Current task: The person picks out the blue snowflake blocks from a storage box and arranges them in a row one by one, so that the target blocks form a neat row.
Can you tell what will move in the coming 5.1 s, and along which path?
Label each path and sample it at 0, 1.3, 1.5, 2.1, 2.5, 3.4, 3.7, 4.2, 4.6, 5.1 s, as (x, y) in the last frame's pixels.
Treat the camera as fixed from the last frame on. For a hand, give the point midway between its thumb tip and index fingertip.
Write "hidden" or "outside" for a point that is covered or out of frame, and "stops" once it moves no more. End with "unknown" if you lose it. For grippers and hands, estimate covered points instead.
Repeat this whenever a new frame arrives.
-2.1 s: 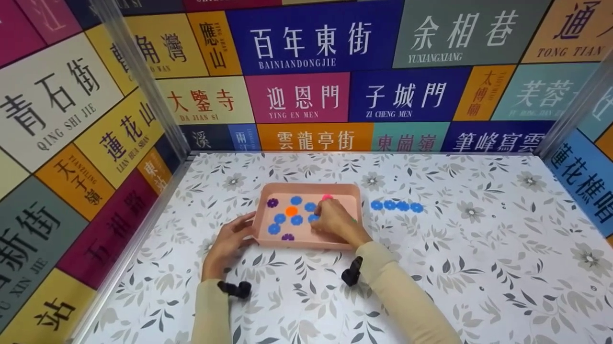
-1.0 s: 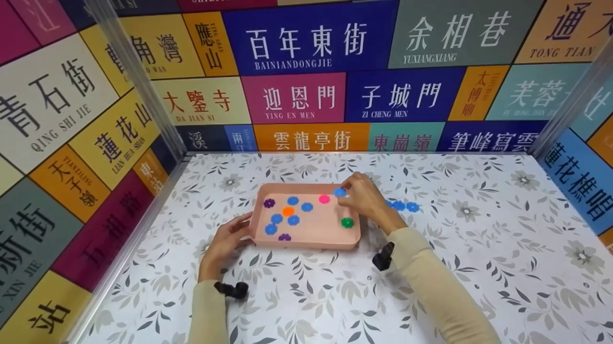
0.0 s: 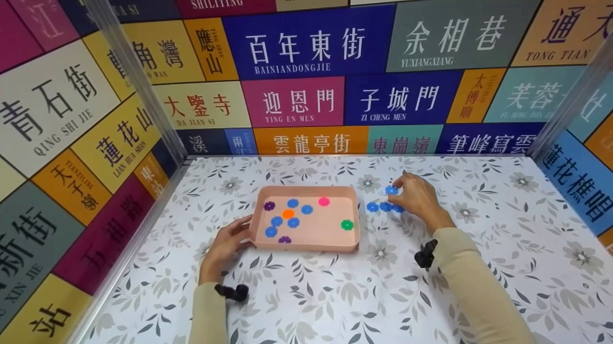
blue snowflake block: (392, 190) (427, 208) stops
right hand: (398, 187) (433, 204) (433, 206) (420, 188) (387, 183) (342, 186) (329, 190) (316, 198) (314, 201) (310, 205)

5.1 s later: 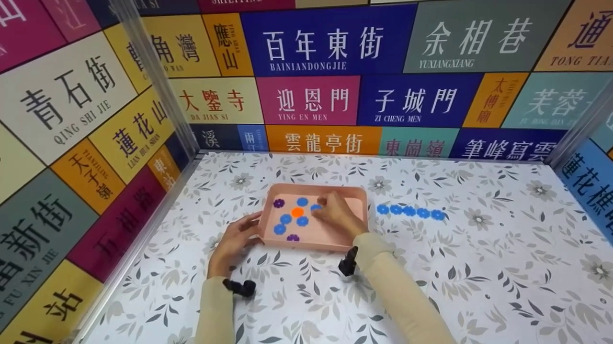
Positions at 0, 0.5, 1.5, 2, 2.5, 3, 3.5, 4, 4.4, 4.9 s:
blue snowflake block: (316, 208) (316, 208) (316, 209) (323, 202) (353, 188) (386, 187) (418, 188) (445, 203) (452, 211) (453, 214)
right hand: (320, 204) (320, 203) (321, 205) (326, 199) (357, 185) (391, 184) (422, 185) (448, 198) (455, 208) (453, 206)

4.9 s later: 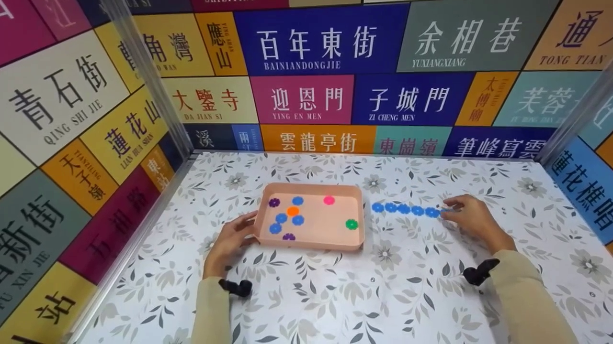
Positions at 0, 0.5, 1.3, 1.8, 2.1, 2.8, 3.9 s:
right hand: (446, 203) (412, 181) (339, 184) (313, 185) (307, 187) (306, 191) (303, 196)

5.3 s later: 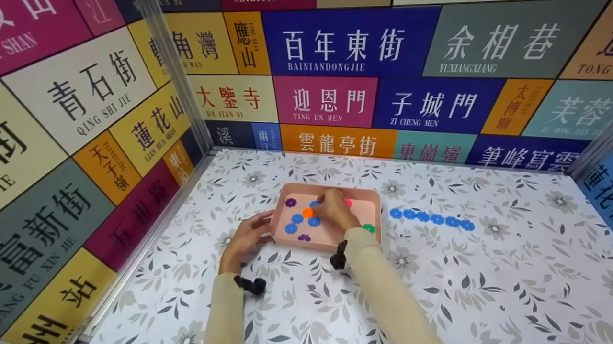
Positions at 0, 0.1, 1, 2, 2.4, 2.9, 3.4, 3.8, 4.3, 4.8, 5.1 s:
blue snowflake block: (315, 204) (315, 205) (325, 199) (379, 184) (417, 188) (456, 200) (482, 216) (486, 224) (483, 228) stops
right hand: (321, 202) (321, 203) (331, 197) (386, 182) (425, 186) (464, 198) (488, 214) (490, 223) (487, 226) (474, 197) (445, 187)

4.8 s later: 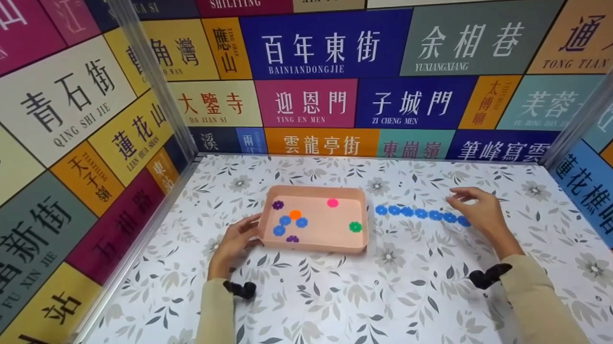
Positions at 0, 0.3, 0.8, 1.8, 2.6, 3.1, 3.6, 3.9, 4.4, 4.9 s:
right hand: (454, 190) (426, 182) (382, 184) (319, 204) (307, 214) (307, 217) stops

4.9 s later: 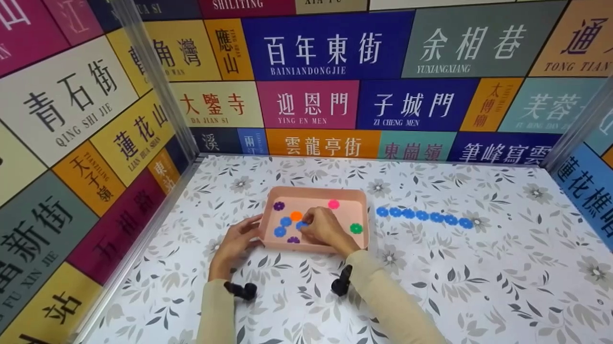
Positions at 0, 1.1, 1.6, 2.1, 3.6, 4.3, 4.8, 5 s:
blue snowflake block: (301, 226) (304, 225) (316, 218) (345, 202) (465, 211) (478, 222) (479, 224) hidden
right hand: (307, 221) (309, 222) (320, 216) (350, 201) (469, 209) (484, 221) (483, 218) (479, 210)

